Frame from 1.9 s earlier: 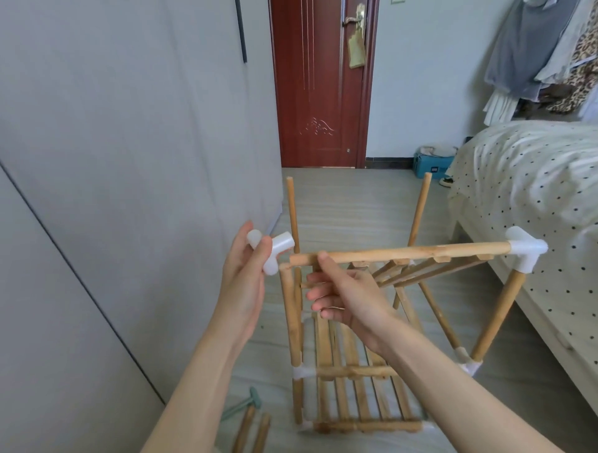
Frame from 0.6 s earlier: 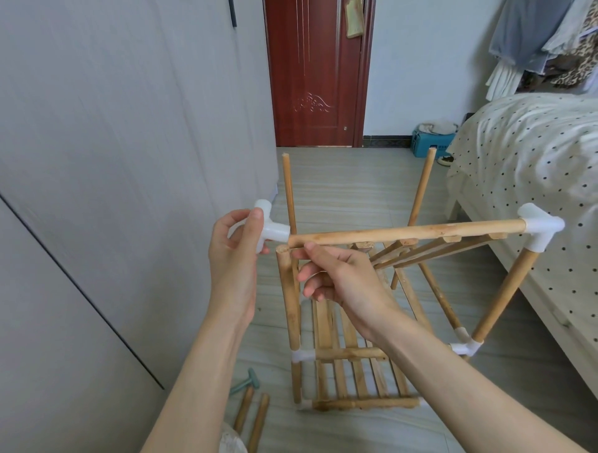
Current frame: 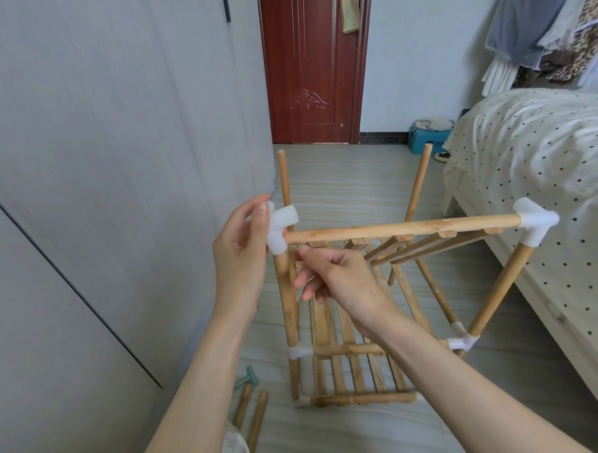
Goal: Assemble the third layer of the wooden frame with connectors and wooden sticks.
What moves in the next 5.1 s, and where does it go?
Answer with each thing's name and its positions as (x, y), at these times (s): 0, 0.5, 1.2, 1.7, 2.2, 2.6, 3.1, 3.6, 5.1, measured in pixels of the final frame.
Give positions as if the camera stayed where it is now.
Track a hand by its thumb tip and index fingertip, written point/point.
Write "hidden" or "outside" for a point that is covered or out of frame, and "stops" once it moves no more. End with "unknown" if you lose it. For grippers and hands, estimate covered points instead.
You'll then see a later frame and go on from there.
wooden rack frame: (353, 339) (353, 339) (353, 339) (353, 339) (353, 341) (358, 340) (370, 325) (379, 315) (371, 308)
slatted wooden shelf panel: (397, 243) (398, 244) (408, 238) (410, 241) (407, 249) (420, 248) (438, 259) (448, 258) (436, 256)
white plastic corner connector: (278, 225) (288, 234) (287, 235) (287, 235) (300, 243) (303, 251) (414, 287) (460, 293) (469, 294)
left hand: (260, 202)/(270, 191) (278, 216)/(286, 208) (266, 224)/(290, 227) (265, 226)/(285, 229) (283, 225)/(298, 236) (300, 228)/(301, 208) (401, 226)/(442, 253) (452, 234)/(484, 241) (440, 250)/(453, 273)
right hand: (298, 246)/(288, 264) (325, 227)/(318, 249) (354, 207)/(347, 223) (354, 217)/(348, 233) (356, 227)/(344, 244) (369, 228)/(363, 249) (475, 228)/(454, 266) (493, 217)/(503, 271) (482, 225)/(490, 223)

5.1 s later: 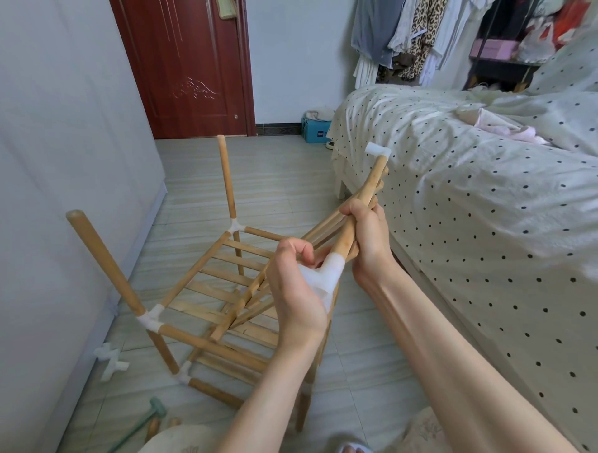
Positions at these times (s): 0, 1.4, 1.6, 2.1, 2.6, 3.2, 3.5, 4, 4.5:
wooden rack frame: (252, 308) (258, 297) (259, 298) (245, 295) (247, 291) (247, 292) (251, 288) (252, 286) (251, 298)
slatted wooden shelf panel: (308, 243) (314, 234) (313, 231) (317, 219) (320, 211) (301, 228) (302, 232) (298, 234) (308, 241)
white plastic corner connector: (324, 277) (204, 263) (214, 258) (316, 242) (343, 237) (344, 234) (343, 234) (340, 234) (348, 234)
left hand: (295, 241)/(312, 260) (202, 227)/(236, 242) (207, 221)/(243, 239) (292, 206)/(317, 227) (329, 220)/(333, 220) (332, 213)/(333, 216) (323, 214)/(345, 237) (312, 218)/(349, 243) (334, 221)/(337, 225)
right hand: (340, 209)/(347, 206) (381, 172)/(397, 165) (376, 167)/(387, 166) (342, 187)/(344, 184) (347, 190)/(341, 192) (351, 196)/(345, 217) (348, 198)/(348, 219) (345, 196)/(354, 224) (359, 256)/(352, 271)

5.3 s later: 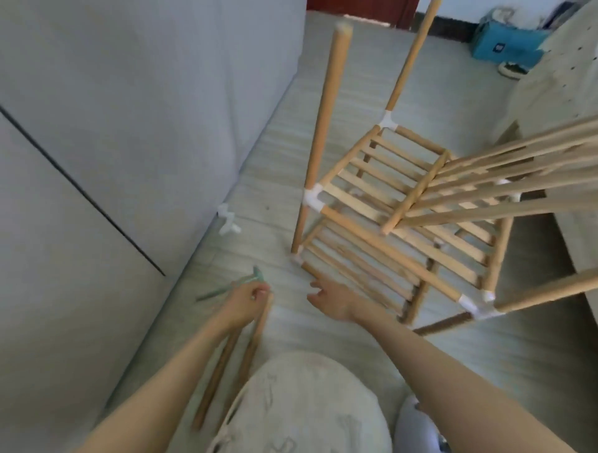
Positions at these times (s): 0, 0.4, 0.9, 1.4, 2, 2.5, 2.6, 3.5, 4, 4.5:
wooden rack frame: (402, 219) (402, 219) (402, 219) (402, 219) (402, 219) (417, 244) (420, 246) (438, 249) (451, 245) (460, 248)
slatted wooden shelf panel: (519, 177) (519, 177) (519, 177) (519, 177) (519, 177) (528, 184) (529, 184) (500, 187) (491, 188) (485, 185)
round wooden stick: (248, 357) (251, 348) (261, 300) (410, 209) (537, 127) outside outside (587, 113) (580, 122) (569, 124)
left hand: (267, 290)/(268, 295) (261, 340)/(256, 324) (265, 307)/(274, 287) (449, 196)/(474, 159) (553, 142)/outside outside outside outside outside outside
right hand: (307, 291)/(311, 281) (308, 344)/(308, 320) (326, 302)/(329, 296) (556, 246)/(529, 260) outside outside outside outside outside outside

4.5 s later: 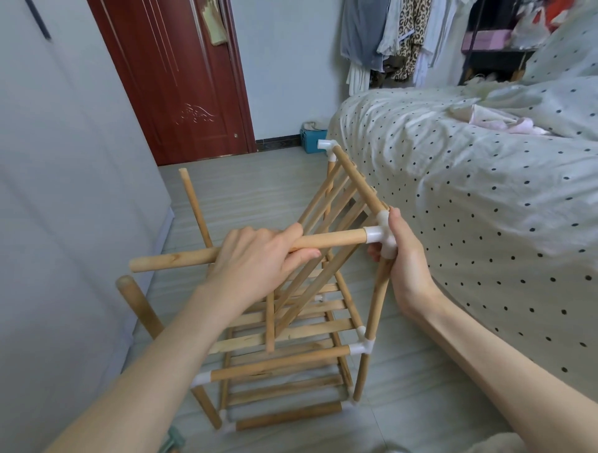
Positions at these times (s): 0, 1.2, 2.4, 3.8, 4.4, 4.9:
wooden rack frame: (283, 327) (275, 350) stops
slatted wooden shelf panel: (322, 252) (333, 234) stops
white plastic corner connector: (383, 234) hidden hidden (409, 220) stops
round wooden stick: (249, 250) (300, 235) stops
white plastic corner connector: hidden hidden (156, 415) (105, 316) (161, 296) (135, 287)
left hand: (319, 256)/(292, 245) (123, 413)/(140, 385) (145, 419)/(156, 401) (99, 321)/(113, 286) (133, 321)/(155, 291) (136, 296)/(132, 262)
right hand: (389, 210)/(369, 216) (208, 392)/(207, 353) (195, 334)/(200, 311) (206, 325)/(208, 338) (166, 335)/(159, 341) (174, 288)/(177, 312)

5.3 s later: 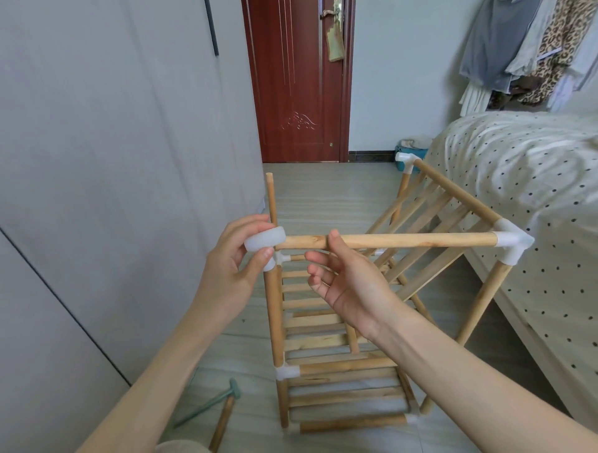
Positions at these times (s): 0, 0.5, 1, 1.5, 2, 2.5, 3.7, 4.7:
slatted wooden shelf panel: (411, 254) (411, 254) (411, 254) (411, 254) (411, 254) (429, 249) (425, 241) (426, 239)
white plastic corner connector: (513, 240) (513, 240) (513, 240) (513, 240) (513, 240) (513, 240) (520, 230) (524, 227)
round wooden stick: (388, 241) (397, 235) (398, 238) (402, 244) (401, 244) (403, 253) (430, 257) (440, 257)
white plastic corner connector: (265, 244) (268, 243) (272, 248) (283, 254) (286, 256) (287, 269) (306, 278) (328, 289)
left hand: (269, 247)/(276, 225) (272, 247)/(278, 222) (275, 251)/(282, 229) (289, 257)/(296, 240) (287, 219)/(299, 215) (284, 234)/(291, 232) (316, 240)/(325, 244) (327, 266)/(342, 306)
right hand: (326, 230)/(312, 243) (341, 221)/(322, 236) (342, 227)/(324, 242) (334, 237)/(319, 252) (331, 232)/(330, 255) (329, 242)/(322, 262) (400, 232)/(414, 253) (418, 231)/(434, 256)

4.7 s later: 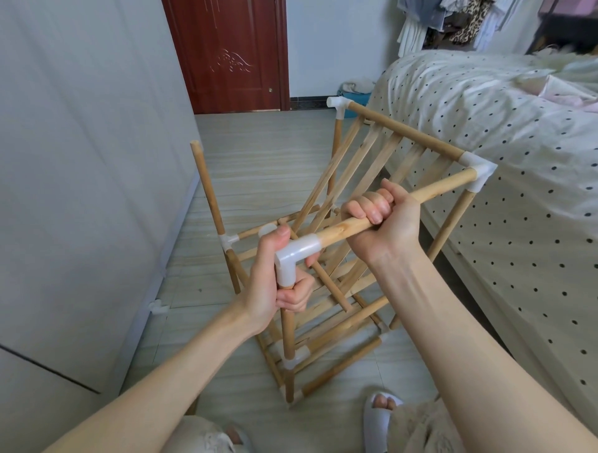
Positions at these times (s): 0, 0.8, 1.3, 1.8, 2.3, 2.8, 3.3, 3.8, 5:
wooden rack frame: (313, 294) (312, 276) (337, 260) (348, 254) (346, 262) (342, 265) (336, 265) (332, 262) (324, 257)
slatted wooden shelf panel: (374, 187) (349, 177) (334, 177) (327, 179) (332, 170) (334, 146) (331, 142) (325, 141) (320, 141)
white plastic corner connector: (478, 170) (446, 123) (423, 109) (425, 111) (429, 107) (428, 105) (425, 108) (426, 107) (420, 107)
round wooden stick: (397, 205) (433, 170) (447, 150) (444, 150) (452, 145) (450, 147) (442, 147) (435, 146) (425, 144)
white plastic corner connector: (292, 256) (409, 224) (450, 205) (441, 210) (448, 203) (449, 205) (429, 206) (416, 209) (407, 206)
left hand: (289, 232)/(308, 271) (412, 233)/(410, 240) (356, 252)/(364, 245) (358, 253)/(370, 240) (383, 251)/(388, 239) (426, 200)/(405, 195) (427, 199)/(398, 193) (392, 199)/(395, 195) (403, 198)/(399, 183)
right hand: (378, 182)/(397, 207) (422, 169)/(415, 180) (444, 164)/(438, 168) (447, 178)/(437, 179) (447, 171)/(450, 166) (448, 174)/(438, 175) (442, 175)/(455, 156) (411, 177)/(413, 177) (402, 179)/(405, 178)

